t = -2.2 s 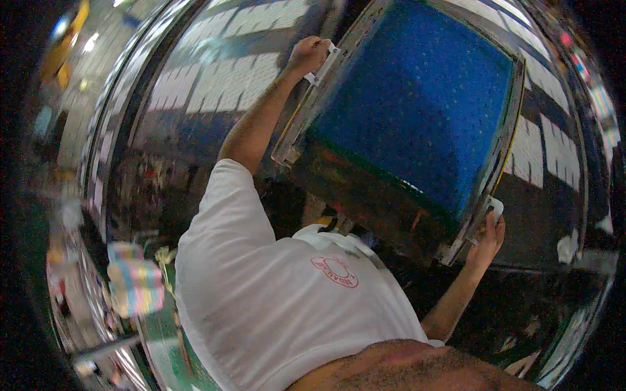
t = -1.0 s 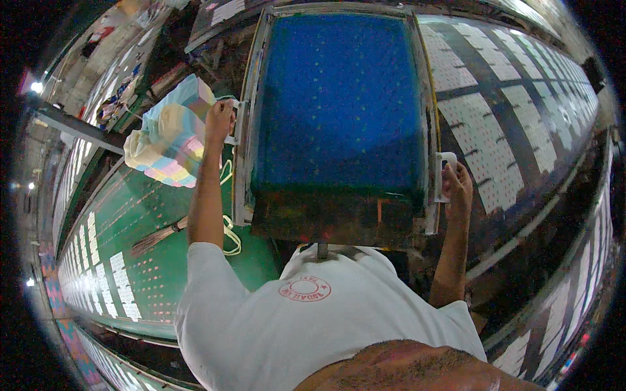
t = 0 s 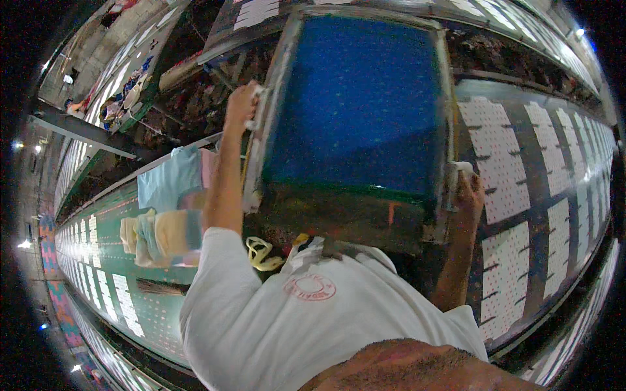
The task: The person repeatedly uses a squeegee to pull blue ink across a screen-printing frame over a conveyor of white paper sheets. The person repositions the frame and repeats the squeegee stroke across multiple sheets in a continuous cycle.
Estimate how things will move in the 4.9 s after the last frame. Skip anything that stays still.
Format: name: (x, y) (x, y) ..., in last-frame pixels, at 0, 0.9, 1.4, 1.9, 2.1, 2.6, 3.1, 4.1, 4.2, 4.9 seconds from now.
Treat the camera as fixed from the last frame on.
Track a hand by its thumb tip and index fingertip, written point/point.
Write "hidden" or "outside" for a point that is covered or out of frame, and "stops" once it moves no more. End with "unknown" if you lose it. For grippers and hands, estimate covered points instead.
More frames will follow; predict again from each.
blue mesh screen-printing frame: (354, 115) (250, 39) (216, 34) (201, 33) (189, 39) (159, 49) (161, 35) (199, 1) outside outside
dark paint-stained squeegee: (342, 217) (257, 101) (233, 68) (215, 59) (195, 66) (156, 79) (152, 65) (181, 27) (183, 24) (202, 2)
left hand: (253, 83)/(255, 91) (185, 60)/(189, 65) (156, 79)/(163, 81) (154, 61)/(159, 64) (149, 61)/(154, 64) (127, 68)/(130, 70) (125, 51)/(127, 55) (170, 8)/(173, 11) (176, 5)/(178, 8) outside
right hand: (462, 173)/(462, 169) (334, 30)/(340, 28) (270, 10)/(275, 9) (260, 9)/(265, 10) (242, 16)/(246, 16) (198, 32)/(205, 31) (191, 24)/(197, 25) outside outside outside

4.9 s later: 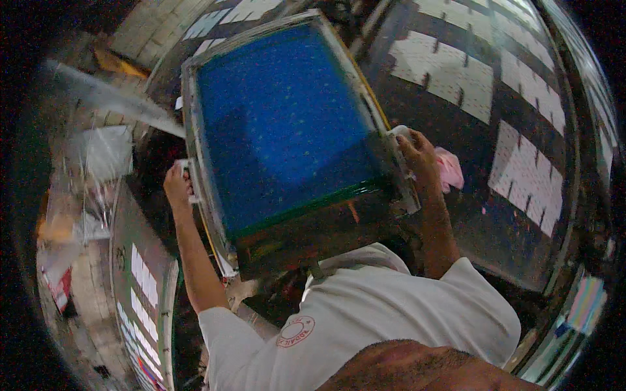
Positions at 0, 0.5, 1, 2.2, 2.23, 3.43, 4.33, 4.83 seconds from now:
blue mesh screen-printing frame: (284, 135) (288, 98) (255, 89) (209, 67) (209, 65) (216, 74) (213, 73) (209, 71)
dark paint-stained squeegee: (315, 238) (311, 195) (259, 169) (239, 76) (238, 74) (244, 82) (237, 75) (241, 72)
left hand: (176, 161)/(180, 162) (205, 111)/(208, 114) (198, 91)/(201, 94) (166, 103)/(168, 108) (167, 103)/(167, 108) (182, 118)/(182, 126) (181, 108)/(182, 117) (181, 107)/(182, 115)
right hand: (400, 135)/(402, 130) (409, 113)/(410, 113) (358, 102)/(366, 104) (244, 16)/(250, 16) (243, 15)/(249, 15) (247, 32)/(250, 29) (242, 62)/(231, 67) (245, 59)/(233, 65)

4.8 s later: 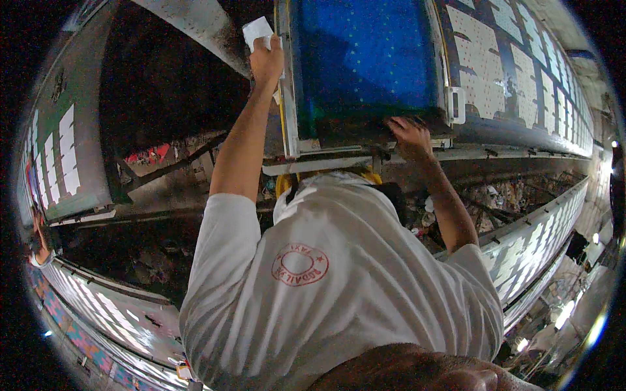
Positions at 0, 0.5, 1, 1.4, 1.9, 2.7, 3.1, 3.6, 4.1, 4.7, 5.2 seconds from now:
blue mesh screen-printing frame: (367, 57) (361, 60) (360, 61) (358, 74) (362, 65) (342, 65) (365, 54) (394, 44) (467, 60) (478, 71) (458, 70)
dark paint-stained squeegee: (377, 129) (358, 17) (359, 17) (360, 17) (375, 125) (374, 149) (375, 144) (389, 144) (462, 138) (473, 146) (473, 145)
left hand: (276, 35)/(262, 39) (265, 43)/(259, 49) (261, 55)/(252, 55) (259, 42)/(247, 51) (266, 31)/(254, 40) (249, 36)/(235, 46) (240, 40)/(227, 52) (247, 30)/(247, 38) (374, 20)/(371, 29) (402, 38)/(392, 39) (418, 42)/(394, 42)
right hand: (400, 136)/(386, 116) (371, 18)/(366, 10) outside (370, 12)/(376, 13) (387, 128)/(386, 120) (397, 159)/(389, 140) (449, 104)/(446, 101) (472, 103)/(463, 97) (512, 112)/(504, 109) (521, 119)/(511, 115) (517, 124)/(521, 117)

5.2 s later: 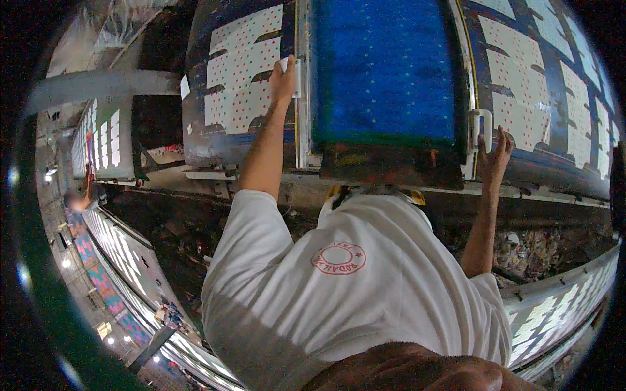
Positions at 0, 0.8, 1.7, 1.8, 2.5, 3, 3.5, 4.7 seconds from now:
blue mesh screen-printing frame: (383, 70) (378, 70) (384, 68) (383, 72) (385, 90) (385, 89) (386, 73) hidden
dark paint-stained squeegee: (391, 167) (398, 156) (384, 24) (382, 6) (387, 78) (385, 147) (387, 156) (397, 168)
right hand: (481, 136)/(494, 126) (418, 169)/(410, 146) (391, 26)/(387, 19) (380, 6)/(382, 4) (384, 14)/(387, 9) (395, 149)/(394, 136) (400, 170)/(395, 152) (538, 134)/(540, 137)

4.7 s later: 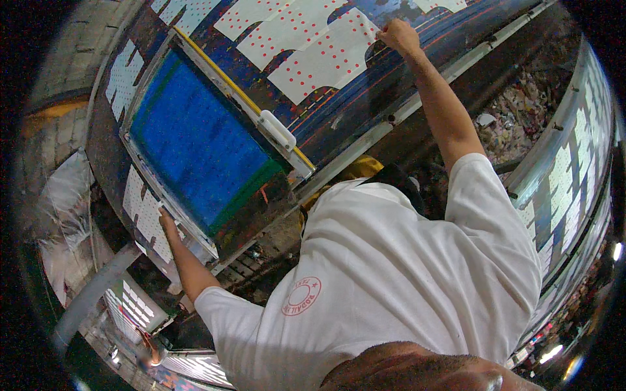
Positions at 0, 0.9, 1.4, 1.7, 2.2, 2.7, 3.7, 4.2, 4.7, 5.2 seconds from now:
blue mesh screen-printing frame: hidden (202, 141) (205, 141) (194, 146) (199, 113) (308, 46) (323, 51) (313, 49) (306, 56) (307, 55)
dark paint-stained squeegee: (256, 215) (256, 215) (256, 215) (256, 215) (266, 191) (375, 102) (382, 110) (376, 104) (367, 112) (368, 108)
right hand: (379, 32)/(388, 31) (381, 31)/(387, 29) (294, 114)/(297, 113) (280, 121)/(285, 125) (298, 81)/(305, 87) (410, 6)/(408, 17) (410, 24)/(413, 15) (412, 37)/(413, 22) (402, 65)/(397, 48) (403, 100)/(377, 95)

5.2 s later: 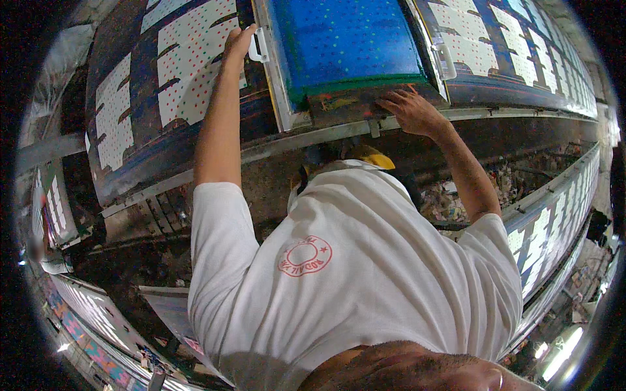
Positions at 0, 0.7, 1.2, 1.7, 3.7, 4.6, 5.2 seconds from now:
blue mesh screen-printing frame: (342, 39) (343, 32) (346, 22) (345, 20) (350, 29) (436, 5) (483, 31)
dark paint-stained squeegee: (367, 105) (341, 17) outside hidden (379, 112) (432, 87) (492, 96)
left hand: (253, 25)/(250, 35) (253, 40)/(246, 38) (250, 49)/(246, 51) (249, 48)/(242, 48) (233, 39)/(233, 52) (261, 3)/(264, 7) (386, 5)/(377, 10)
right hand: (399, 115)/(380, 99) (353, 16)/(350, 14) outside outside (443, 78)/(446, 64) (479, 54)/(473, 52) (509, 70)/(506, 69)

